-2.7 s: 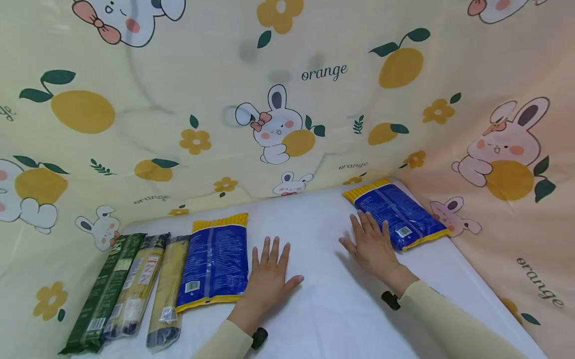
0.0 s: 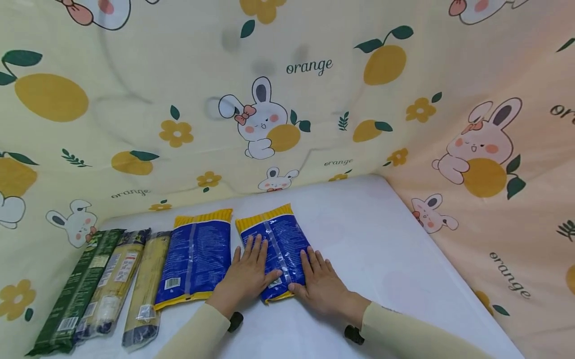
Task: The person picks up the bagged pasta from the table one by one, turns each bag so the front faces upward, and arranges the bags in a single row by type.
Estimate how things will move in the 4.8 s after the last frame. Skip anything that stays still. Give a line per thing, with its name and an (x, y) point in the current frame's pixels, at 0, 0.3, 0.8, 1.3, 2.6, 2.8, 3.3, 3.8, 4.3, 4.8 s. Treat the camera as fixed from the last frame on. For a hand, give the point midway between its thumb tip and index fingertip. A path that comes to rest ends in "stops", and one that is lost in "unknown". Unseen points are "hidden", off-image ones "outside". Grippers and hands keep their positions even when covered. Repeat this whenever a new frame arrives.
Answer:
blue and yellow orecchiette bag: (277, 251) (276, 255) (279, 259) (280, 260) (280, 259) (280, 259) (289, 248) (299, 244) (294, 247) (289, 248)
left hand: (280, 256) (274, 256) (290, 217) (294, 210) (289, 210) (284, 204) (284, 193) (281, 192) (280, 194) (274, 199)
right hand: (302, 267) (309, 271) (328, 277) (329, 281) (328, 277) (328, 274) (339, 261) (342, 261) (331, 264) (322, 267)

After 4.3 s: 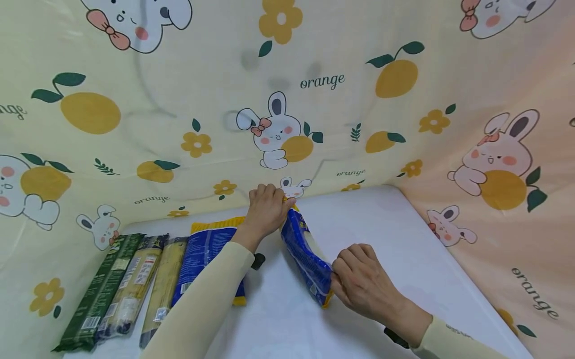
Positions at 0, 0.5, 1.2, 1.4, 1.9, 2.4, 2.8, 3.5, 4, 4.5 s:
blue and yellow orecchiette bag: (306, 254) (301, 255) (287, 259) (285, 260) (282, 264) (280, 269) (279, 272) (280, 272) (288, 265) (310, 260)
left hand: (292, 202) (287, 206) (266, 215) (263, 217) (256, 221) (252, 226) (250, 227) (253, 232) (259, 234) (283, 222)
right hand: (343, 272) (334, 275) (299, 292) (293, 297) (282, 308) (290, 312) (316, 292) (322, 297) (333, 278) (348, 284)

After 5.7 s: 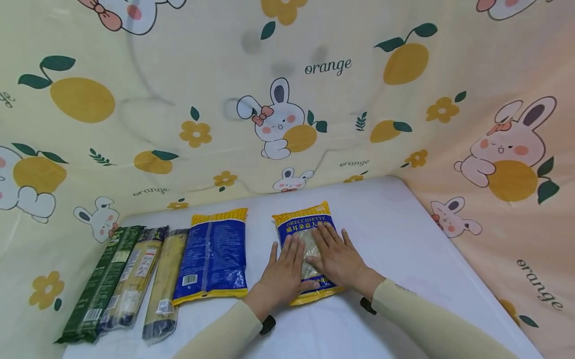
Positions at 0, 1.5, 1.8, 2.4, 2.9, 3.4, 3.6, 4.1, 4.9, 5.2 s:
blue and yellow orecchiette bag: (310, 251) (349, 229) (375, 223) (386, 225) stops
blue and yellow orecchiette bag: (214, 255) (214, 255) (215, 254) (220, 254) (240, 255) (273, 260) (281, 262) (275, 272) stops
left hand: (315, 261) (221, 243) (214, 248) (226, 245) (244, 249) (276, 253) (287, 255) (284, 266) (287, 232) (299, 220)
right hand: (316, 243) (350, 226) (376, 219) (369, 225) (370, 221) (367, 218) (345, 230) (301, 275) (304, 279) (304, 282)

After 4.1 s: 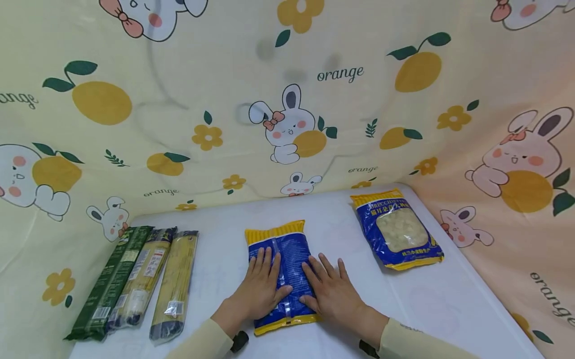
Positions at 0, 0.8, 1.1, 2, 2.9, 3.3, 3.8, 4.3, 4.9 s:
blue and yellow orecchiette bag: (282, 276) (281, 278) (283, 279) (282, 278) (282, 277) (285, 271) (312, 253) (309, 255) (297, 250)
left hand: (291, 270) (294, 236) (306, 225) (306, 228) (297, 222) (294, 212) (293, 201) (294, 203) (281, 208)
right hand: (308, 280) (310, 284) (311, 287) (316, 289) (330, 298) (332, 290) (347, 271) (338, 274) (314, 283)

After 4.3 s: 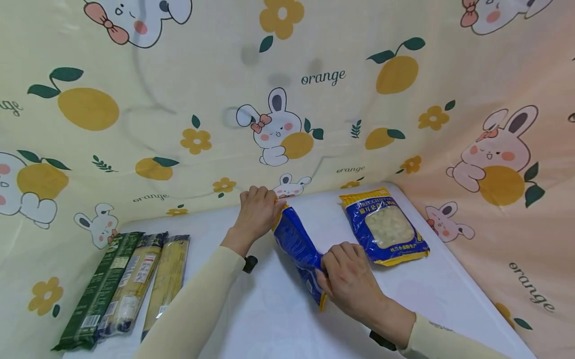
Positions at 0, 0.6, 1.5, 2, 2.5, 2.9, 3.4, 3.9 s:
blue and yellow orecchiette bag: (299, 253) (288, 249) (278, 269) (266, 281) (269, 280) (270, 275) (299, 260) (295, 261)
left hand: (284, 204) (271, 209) (240, 231) (229, 247) (244, 248) (248, 243) (283, 232) (292, 275)
right hand: (327, 270) (304, 280) (267, 305) (291, 300) (310, 290) (310, 281) (336, 273) (302, 260)

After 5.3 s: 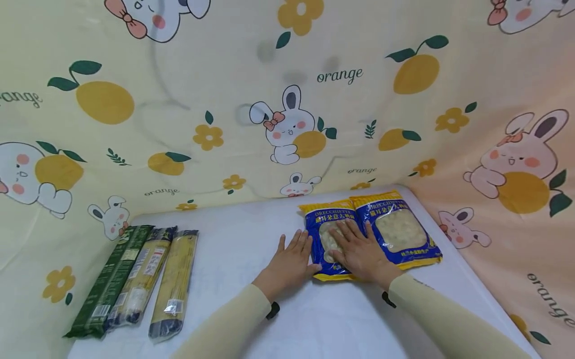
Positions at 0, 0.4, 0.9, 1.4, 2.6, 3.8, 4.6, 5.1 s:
clear spaghetti pack with dark ends: (175, 283) (175, 283) (176, 282) (180, 281) (269, 276) stops
left hand: (320, 251) (251, 250) (190, 269) (193, 266) (281, 258) (270, 251) (276, 227) (275, 229)

